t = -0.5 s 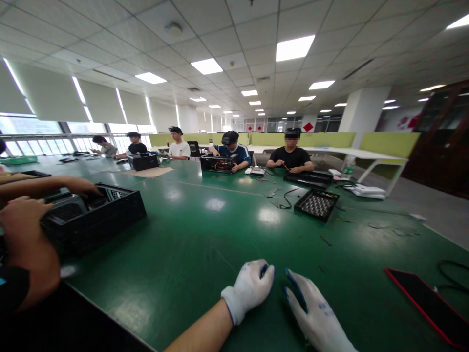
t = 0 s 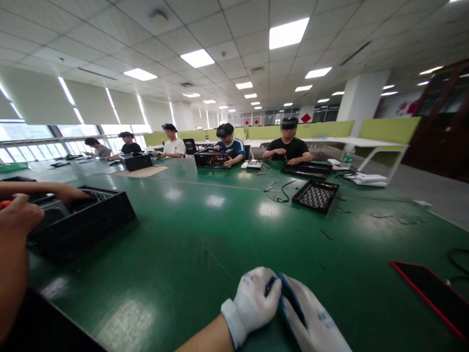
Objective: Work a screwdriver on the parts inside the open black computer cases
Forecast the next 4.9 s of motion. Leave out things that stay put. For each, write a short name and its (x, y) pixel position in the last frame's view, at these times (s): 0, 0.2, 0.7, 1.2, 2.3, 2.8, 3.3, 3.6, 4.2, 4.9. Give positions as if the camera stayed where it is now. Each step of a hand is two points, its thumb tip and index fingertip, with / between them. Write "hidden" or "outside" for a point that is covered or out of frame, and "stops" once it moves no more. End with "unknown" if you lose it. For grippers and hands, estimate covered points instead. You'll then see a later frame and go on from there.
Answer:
black computer case with blue motherboard: (210, 159) (210, 159) (210, 159) (210, 159) (205, 190) (207, 190) (208, 227) (201, 275) (210, 331) outside
left hand: (278, 280)/(275, 288) (277, 281)/(275, 289) (277, 281)/(275, 289) (277, 281)/(274, 290) (215, 194)/(212, 186) (214, 196)/(211, 190) (216, 253)/(221, 238) (224, 349)/(233, 324) outside outside
right hand: (285, 300)/(280, 277) (283, 301)/(279, 278) (282, 300)/(280, 277) (282, 300)/(279, 278) (282, 295)/(280, 275) (279, 297)/(277, 275) (299, 286)/(295, 264) (316, 278)/(305, 251) (243, 290)/(248, 294) (274, 324)/(268, 326)

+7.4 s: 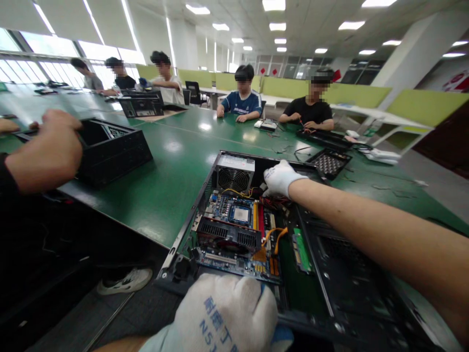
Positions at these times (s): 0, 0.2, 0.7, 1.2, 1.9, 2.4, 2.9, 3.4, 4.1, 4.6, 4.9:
black computer case with blue motherboard: (271, 249) (271, 250) (278, 247) (297, 246) (302, 236) (301, 234) (300, 233) (301, 234) (300, 234) (301, 237) (274, 231)
left hand: (277, 335)/(263, 301) (278, 334)/(264, 301) (266, 270)/(263, 256) (247, 210)/(250, 205) (241, 218)/(243, 209) (243, 219)/(245, 209) (245, 219)/(244, 209) (244, 218)/(245, 207) (241, 221)/(244, 209) (251, 218)/(250, 205) (260, 200)/(251, 197)
right hand: (263, 197)/(266, 185) (266, 200)/(268, 187) (284, 195)/(284, 176) (316, 209)/(308, 187) (315, 218)/(307, 192) (314, 217)/(307, 196) (315, 216)/(305, 196) (315, 216)/(305, 197) (314, 217)/(306, 196) (346, 210)/(343, 190) (353, 235)/(334, 213)

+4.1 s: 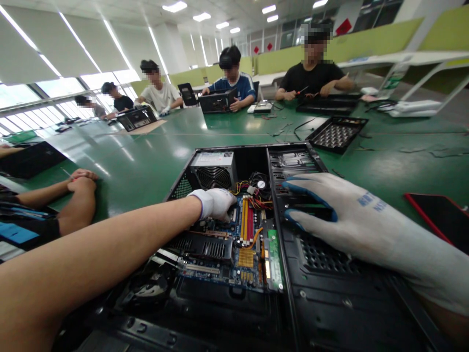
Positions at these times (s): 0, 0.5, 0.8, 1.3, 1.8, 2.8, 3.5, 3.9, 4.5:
black computer case with blue motherboard: (256, 244) (247, 246) (237, 237) (184, 212) (138, 173) (89, 176) stops
left hand: (228, 223)/(233, 208) (235, 218)/(236, 204) (225, 201)/(220, 197) (104, 301)/(135, 280) (188, 249)/(201, 236) (285, 218)/(289, 219) (282, 224)/(286, 223) (282, 225)/(286, 224) (241, 177)/(236, 165)
right hand: (289, 213)/(282, 187) (331, 198)/(334, 169) (352, 230)/(330, 200) (241, 188)/(242, 177) (157, 177)/(162, 169) (297, 209)/(301, 198) (292, 214)/(293, 203) (292, 215)/(292, 204) (292, 210)/(292, 204)

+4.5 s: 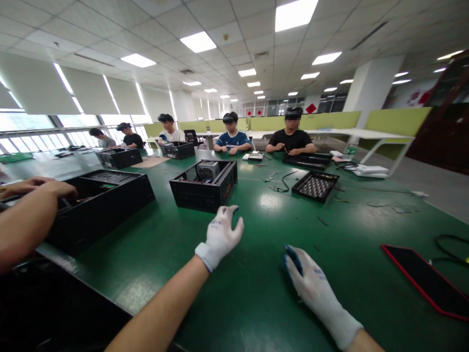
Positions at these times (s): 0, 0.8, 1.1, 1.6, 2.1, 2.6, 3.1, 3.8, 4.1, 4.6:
black computer case with dark motherboard: (205, 186) (209, 188) (221, 216) (233, 254) (233, 261) (233, 286) (238, 304) (242, 309) (252, 306) (247, 307)
round CPU cooler fan with blue hub: hidden hidden (232, 232) (232, 232) (232, 232) (232, 232) (247, 264) (258, 296) (268, 313) (272, 327)
left hand: (240, 219)/(236, 207) (225, 193)/(214, 191) (225, 240)/(215, 228) (202, 338)/(207, 299) (192, 343)/(202, 299) outside/(164, 320) (169, 329)/(185, 302) (197, 296)/(213, 280) (235, 276)/(241, 261) (248, 280)/(255, 263)
right hand: (286, 256)/(286, 249) (286, 255)/(283, 247) (292, 254)/(292, 240) (283, 242)/(281, 234) (278, 240)/(280, 233) outside/(310, 339) (249, 285)/(254, 255) (265, 318)/(245, 268) (278, 313)/(255, 296) (273, 286)/(266, 261)

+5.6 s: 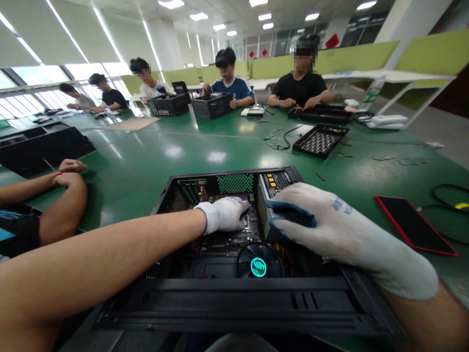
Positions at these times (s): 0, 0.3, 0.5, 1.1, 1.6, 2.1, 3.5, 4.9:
black computer case with dark motherboard: (238, 246) (239, 246) (239, 247) (239, 248) (238, 251) (234, 261) (228, 249) hidden
left hand: (242, 226)/(246, 213) (243, 227)/(247, 216) (243, 227)/(248, 217) (244, 227)/(248, 215) (246, 231)/(244, 214) (244, 231)/(242, 217) (235, 216)/(239, 203) (242, 227)/(241, 216)
right hand: (273, 220)/(269, 208) (273, 221)/(269, 209) (273, 223)/(268, 209) (272, 222)/(269, 209) (273, 221)/(270, 209) (305, 248)/(290, 222) (331, 312)/(327, 235) unknown

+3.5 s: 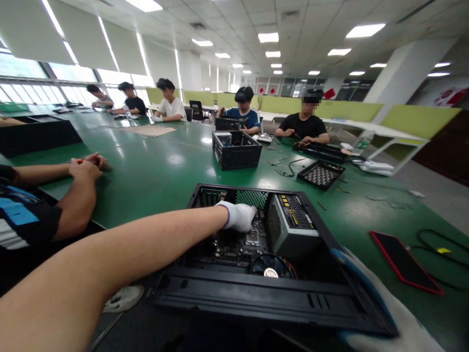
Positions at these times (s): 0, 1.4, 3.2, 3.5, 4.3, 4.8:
black computer case with dark motherboard: (260, 252) hidden (248, 233) (192, 196) (92, 159) (92, 159)
left hand: (249, 230)/(252, 218) (255, 241)/(253, 231) (248, 211)/(248, 203) (218, 205)/(213, 212) unknown

